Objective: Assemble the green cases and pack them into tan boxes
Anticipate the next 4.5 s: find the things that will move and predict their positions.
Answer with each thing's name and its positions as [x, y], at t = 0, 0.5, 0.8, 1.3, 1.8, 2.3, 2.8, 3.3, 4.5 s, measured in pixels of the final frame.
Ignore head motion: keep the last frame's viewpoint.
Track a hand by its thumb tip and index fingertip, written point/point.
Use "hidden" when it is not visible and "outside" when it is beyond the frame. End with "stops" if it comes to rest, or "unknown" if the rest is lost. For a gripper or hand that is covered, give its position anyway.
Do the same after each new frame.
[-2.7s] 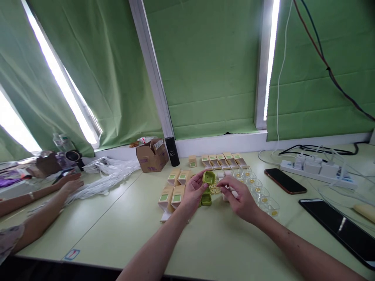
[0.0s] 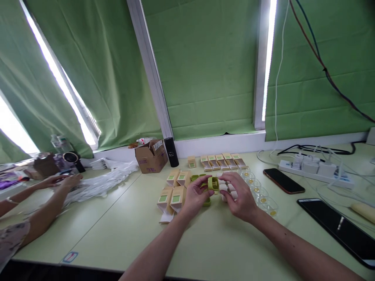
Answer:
left hand: [216, 193]/[212, 177] [211, 187]/[209, 185] [211, 188]/[212, 190] [212, 186]/[211, 189] [206, 182]/[205, 183] [212, 192]/[210, 178] stops
right hand: [223, 190]/[218, 180] [219, 190]/[218, 178] [220, 191]/[217, 182] [220, 190]/[218, 183] [222, 188]/[220, 179] [223, 188]/[218, 176] [222, 191]/[214, 185] stops

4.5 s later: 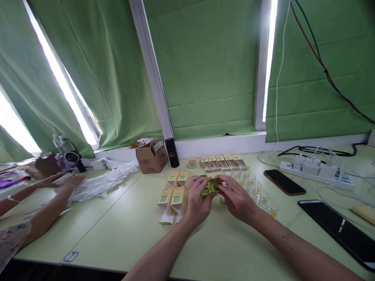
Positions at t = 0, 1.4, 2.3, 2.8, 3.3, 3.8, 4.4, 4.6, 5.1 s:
green square case shell: [214, 185] [214, 183] [218, 186] [216, 186] [213, 184] [213, 185] [206, 178] stops
white rounded insert: hidden hidden hidden hidden hidden hidden [240, 205] [239, 205] [234, 194]
left hand: [214, 191]/[213, 179] [210, 185]/[208, 193] [213, 192]/[210, 179] [218, 194]/[214, 179] [215, 192]/[209, 177] [215, 193]/[209, 179] [206, 183]/[203, 172] stops
right hand: [223, 191]/[212, 186] [222, 193]/[215, 180] [221, 188]/[216, 180] [221, 186]/[219, 181] [220, 191]/[214, 186] [221, 192]/[213, 188] [233, 179]/[231, 180] [238, 200]/[235, 196] [234, 196]/[231, 190]

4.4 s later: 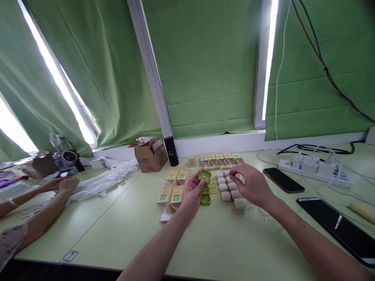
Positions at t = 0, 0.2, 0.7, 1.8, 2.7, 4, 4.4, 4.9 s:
green square case shell: [205, 176] [205, 176] [203, 175] [204, 177] [206, 179] [211, 181] stops
white rounded insert: [240, 203] [238, 203] [234, 192] [220, 177] [216, 180] stops
left hand: [205, 181]/[203, 171] [205, 181]/[203, 171] [204, 180]/[201, 171] [204, 179]/[201, 171] [207, 179]/[207, 171] [211, 182]/[210, 174] [214, 186]/[211, 175] [212, 188]/[209, 173]
right hand: [232, 177]/[231, 178] [238, 198]/[235, 194] [233, 194]/[231, 188] [220, 179]/[218, 172] [216, 180]/[216, 175] [215, 180]/[216, 180] [216, 179]/[215, 176] [214, 180]/[215, 180]

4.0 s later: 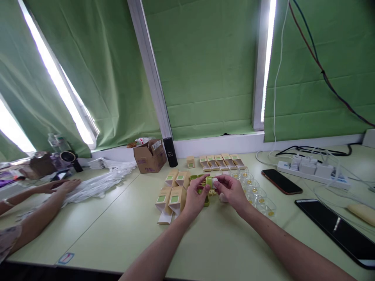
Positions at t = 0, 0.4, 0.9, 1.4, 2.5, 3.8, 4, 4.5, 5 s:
left hand: [209, 184]/[208, 175] [212, 187]/[209, 176] [211, 189]/[208, 175] [209, 183]/[208, 173] [211, 184]/[208, 178] [211, 187]/[206, 179] [215, 189]/[209, 175] [213, 185]/[210, 175] [213, 184]/[211, 177]
right hand: [214, 181]/[214, 181] [214, 180]/[214, 177] [213, 181]/[213, 181] [212, 187]/[211, 176] [215, 189]/[206, 180] [216, 190]/[206, 181] [218, 189]/[210, 176] [214, 190]/[208, 179] [214, 189]/[207, 178]

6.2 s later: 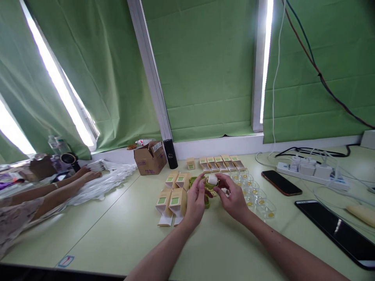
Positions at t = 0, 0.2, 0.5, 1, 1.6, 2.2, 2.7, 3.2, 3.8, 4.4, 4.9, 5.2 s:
green square case shell: [209, 184] [210, 183] [212, 184] [212, 184] [203, 184] [199, 182] [199, 181] [197, 181] [195, 179] [198, 179] [204, 184] [206, 184]
small yellow ring piece: hidden hidden hidden hidden [199, 180] [195, 180] [194, 179] [192, 180] [191, 179] [194, 179] [199, 179] [201, 180]
white rounded insert: [213, 180] [214, 178] [213, 178] [211, 179] [208, 180] [204, 178] [204, 177] [202, 177] [200, 175] [203, 179] [208, 183] [211, 184]
clear cover with yellow dot: [270, 212] [270, 212] [270, 212] [270, 212] [270, 212] [263, 211] [223, 207] [217, 210] [215, 182] [214, 186] stops
left hand: [204, 183]/[205, 174] [205, 188]/[206, 175] [206, 190]/[212, 178] [210, 190]/[210, 178] [204, 180]/[206, 187] [200, 179]/[203, 182] [199, 179]/[202, 183] [198, 178]/[200, 183] [195, 177]/[198, 183] [201, 178]/[201, 181] [205, 181]/[206, 186] [208, 183]/[208, 186]
right hand: [215, 187]/[215, 177] [217, 181]/[216, 176] [218, 178]/[216, 181] [222, 178]/[219, 189] [225, 172]/[222, 177] [271, 207]/[265, 208] [233, 213]/[230, 217] [225, 216]/[217, 202] [220, 182]/[214, 176] [214, 187]/[217, 178] [217, 183]/[219, 178] [217, 184]/[219, 178]

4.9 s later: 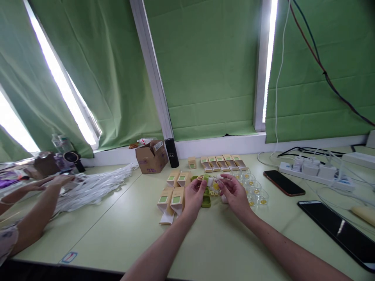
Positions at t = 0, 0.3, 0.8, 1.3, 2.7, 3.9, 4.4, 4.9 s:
green square case shell: [206, 183] [208, 183] [210, 184] [212, 184] [214, 182] [214, 181] [215, 187] [222, 203]
small yellow ring piece: [200, 178] [202, 180] [204, 180] [206, 179] hidden hidden hidden [221, 200]
clear cover with yellow dot: [216, 187] [216, 187] [216, 187] [218, 186] [216, 189] [218, 183] [218, 186] [223, 207]
left hand: [207, 180]/[208, 186] [210, 182]/[209, 185] [212, 183]/[211, 184] [209, 182]/[206, 178] [213, 185]/[210, 179] [216, 188]/[209, 176] [216, 195]/[212, 181] [224, 214]/[224, 198]
right hand: [219, 182]/[221, 177] [219, 183]/[220, 177] [219, 183]/[221, 177] [220, 182]/[221, 177] [217, 186]/[217, 178] [221, 183]/[224, 175] [223, 185]/[225, 175] [233, 178]/[233, 172]

